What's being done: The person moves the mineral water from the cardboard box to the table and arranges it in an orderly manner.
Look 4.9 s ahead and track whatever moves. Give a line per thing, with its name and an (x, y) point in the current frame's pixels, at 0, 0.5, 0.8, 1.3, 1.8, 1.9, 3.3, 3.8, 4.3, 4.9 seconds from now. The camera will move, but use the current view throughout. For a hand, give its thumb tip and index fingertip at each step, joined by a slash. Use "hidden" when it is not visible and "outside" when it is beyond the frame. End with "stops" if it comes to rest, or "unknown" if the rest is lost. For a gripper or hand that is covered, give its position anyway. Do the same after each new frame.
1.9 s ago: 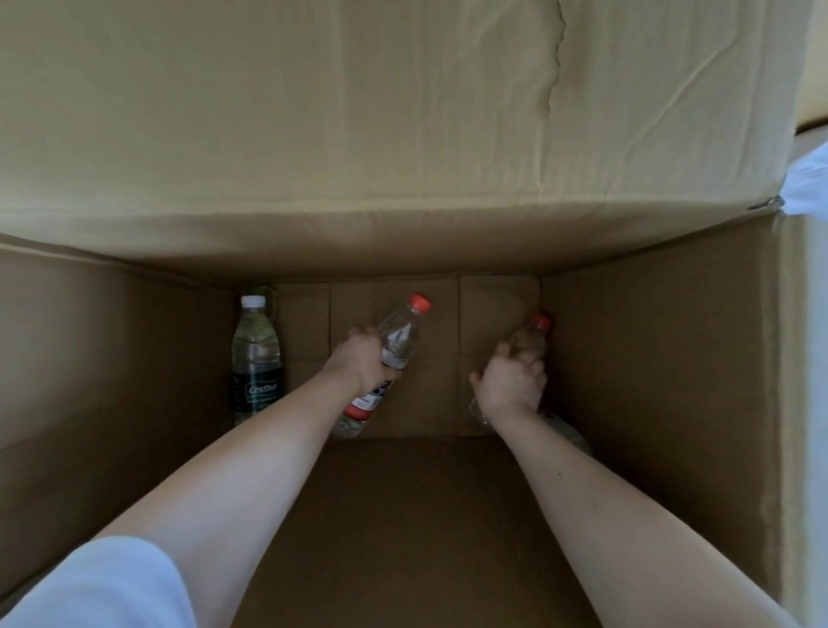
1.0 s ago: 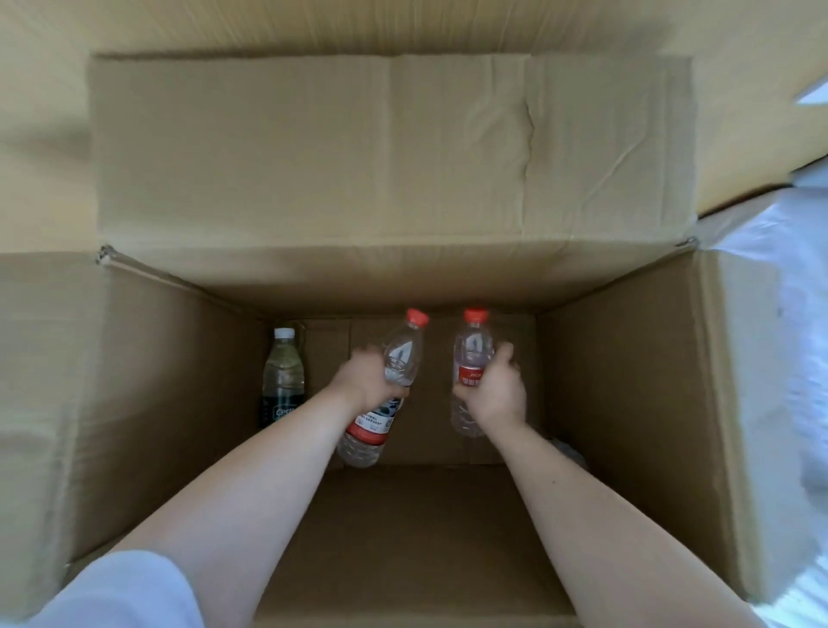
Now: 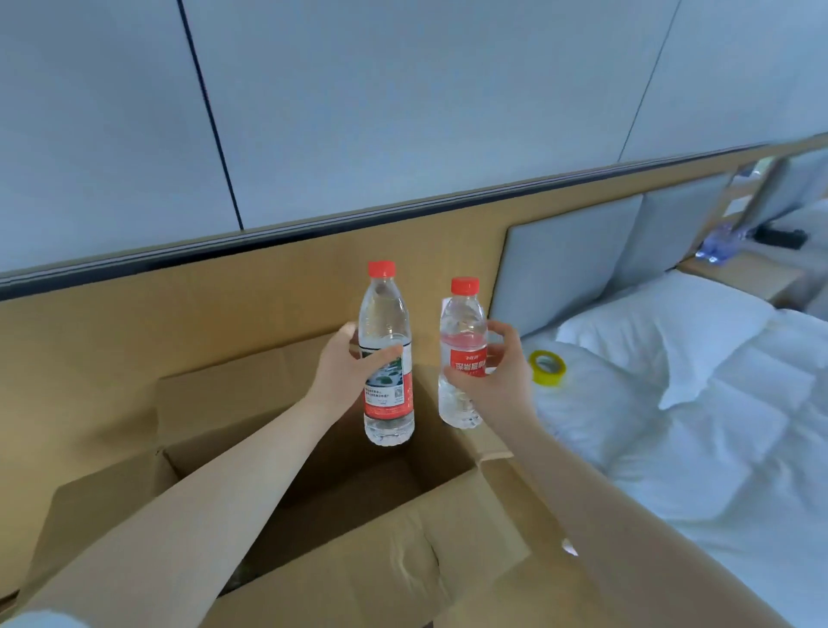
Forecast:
tall red-capped water bottle with landscape label: (386, 359) (675, 439) outside outside outside hidden hidden hidden hidden hidden
small red-capped water bottle with red label: (463, 355) (820, 474) outside outside hidden hidden hidden hidden hidden hidden
left hand: (399, 347)/(381, 330) (699, 400)/(668, 399) outside outside outside unknown
right hand: (441, 369)/(479, 327) (806, 483)/(816, 455) outside outside unknown

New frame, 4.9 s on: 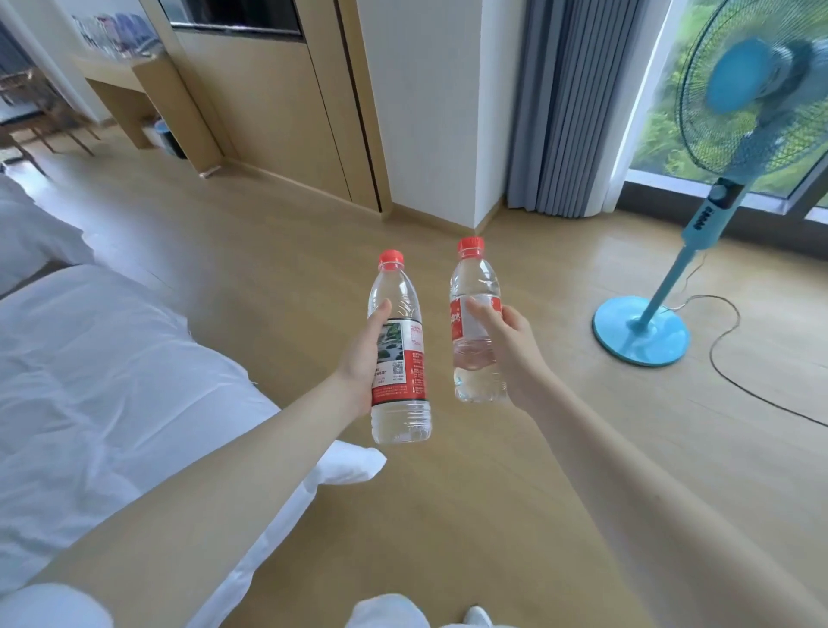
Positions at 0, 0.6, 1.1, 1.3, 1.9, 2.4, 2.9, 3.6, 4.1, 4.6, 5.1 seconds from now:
tall red-capped water bottle with landscape label: (397, 351) (379, 235) (327, 195) (317, 186) (313, 141) (253, 135) (199, 124) (165, 108) (149, 100) (106, 96) (86, 97)
small red-capped water bottle with red label: (476, 322) (433, 215) (369, 168) (355, 153) (343, 111) (278, 102) (222, 93) (184, 89) (169, 84) (131, 85) (103, 84)
left hand: (395, 304)/(416, 341) (372, 201)/(394, 227) (316, 167)/(338, 189) (306, 161)/(326, 180) (300, 119)/(317, 137) (239, 116)/(257, 130) (180, 106)/(201, 119) (146, 94)/(168, 105) (131, 85)/(152, 97) (89, 82)/(111, 94) (68, 83)/(92, 96)
right hand: (464, 301)/(468, 317) (425, 193)/(426, 213) (361, 152)/(364, 169) (346, 138)/(350, 155) (335, 100)/(339, 112) (269, 93)/(274, 104) (210, 84)/(216, 96) (174, 81)/(178, 89) (161, 76)/(164, 85) (120, 76)/(127, 88) (91, 76)/(98, 86)

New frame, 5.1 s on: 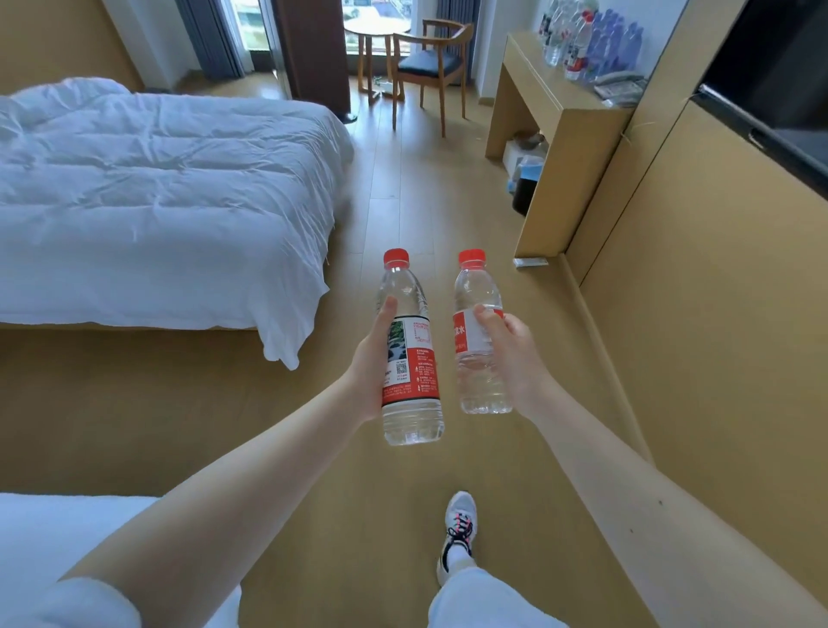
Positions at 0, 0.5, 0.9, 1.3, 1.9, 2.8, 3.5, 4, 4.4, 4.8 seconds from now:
tall red-capped water bottle with landscape label: (408, 351) (431, 220) (425, 172) (400, 109) (418, 80) (473, 42) (498, 25) (550, 28) (577, 38) (586, 53)
small red-capped water bottle with red label: (480, 334) (480, 210) (467, 174) (439, 108) (447, 81) (496, 37) (517, 28) (564, 33) (585, 51) (589, 64)
left hand: (399, 304)/(430, 336) (426, 184)/(445, 217) (423, 140)/(440, 170) (402, 83)/(414, 108) (423, 48)/(430, 83) (480, 23)/(481, 37) (507, 10)/(503, 22) (558, 27)/(551, 22) (579, 42)/(577, 34) (584, 59)/(586, 50)
right hand: (471, 308)/(466, 320) (474, 183)/(468, 208) (460, 152)/(459, 170) (434, 92)/(435, 104) (444, 65)/(443, 80) (494, 20)/(492, 38) (517, 16)/(518, 29) (558, 32)/(568, 30) (577, 49)/(591, 49) (582, 65)/(595, 62)

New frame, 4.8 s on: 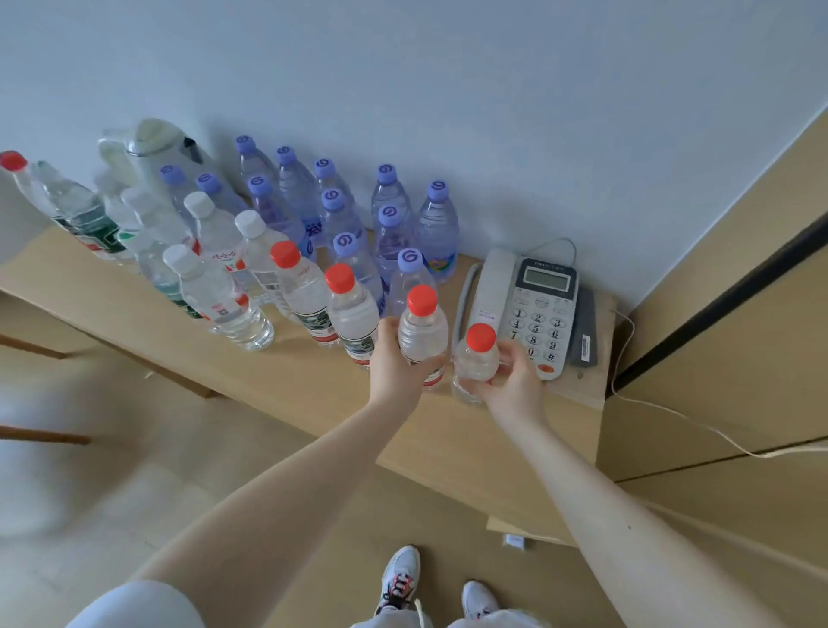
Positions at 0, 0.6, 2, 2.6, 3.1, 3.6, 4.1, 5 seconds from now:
left hand: (445, 359)/(411, 330) (439, 380)/(411, 339) unknown
right hand: (459, 378)/(485, 350) (452, 393)/(499, 368) unknown

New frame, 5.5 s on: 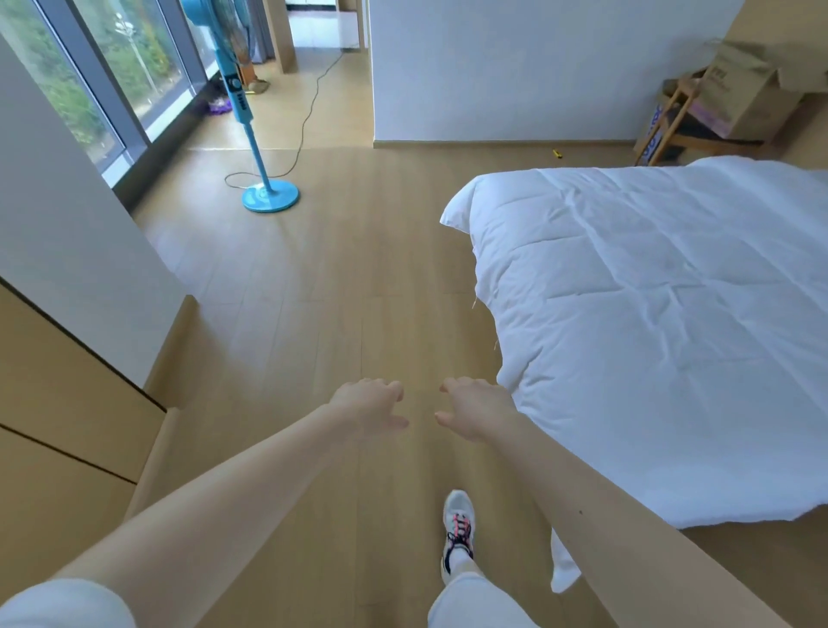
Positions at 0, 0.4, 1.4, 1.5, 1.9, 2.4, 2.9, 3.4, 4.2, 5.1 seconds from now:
left hand: (409, 416)/(398, 390) (430, 298)/(418, 287) (401, 176)/(395, 174) (399, 170)/(394, 169) (394, 154)/(388, 154) (403, 112)/(397, 113) (408, 92)/(406, 94) (403, 75)/(402, 78) (462, 51)/(462, 54) (527, 44)/(529, 48)
right hand: (435, 408)/(443, 383) (453, 288)/(454, 276) (423, 169)/(427, 167) (417, 164)/(422, 163) (407, 147)/(412, 147) (420, 109)/(423, 111) (422, 95)/(427, 95) (414, 73)/(421, 74) (470, 56)/(476, 58) (536, 46)/(544, 49)

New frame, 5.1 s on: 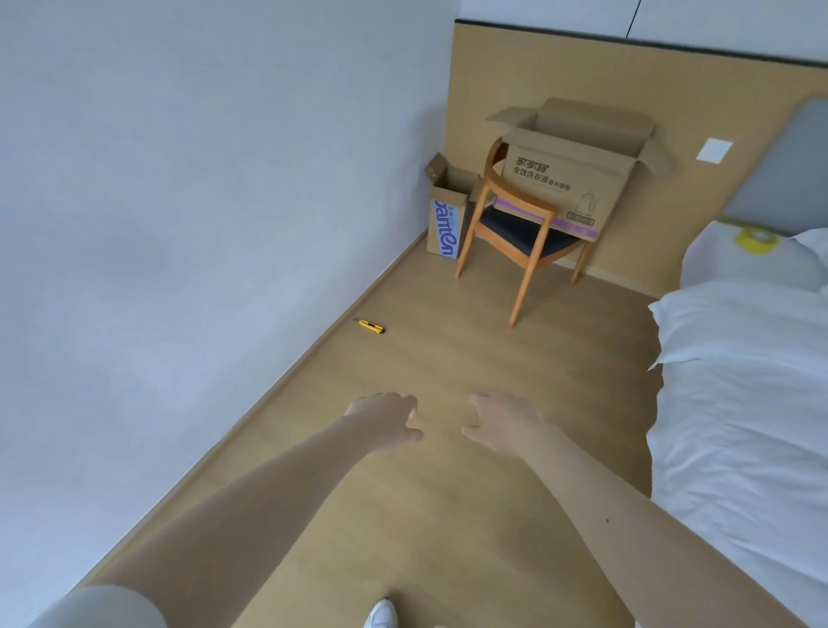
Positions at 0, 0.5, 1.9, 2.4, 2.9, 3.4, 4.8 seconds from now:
left hand: (423, 425)/(414, 406) (459, 341)/(454, 331) (533, 172)/(528, 174) (549, 146)/(545, 147) (572, 116)/(568, 115) (562, 133)/(558, 130) (523, 193)/(513, 186)
right hand: (463, 421)/(470, 396) (491, 336)/(501, 323) (552, 176)/(558, 177) (571, 139)/(575, 139) (600, 125)/(602, 126) (583, 140)/(586, 142) (556, 196)/(559, 199)

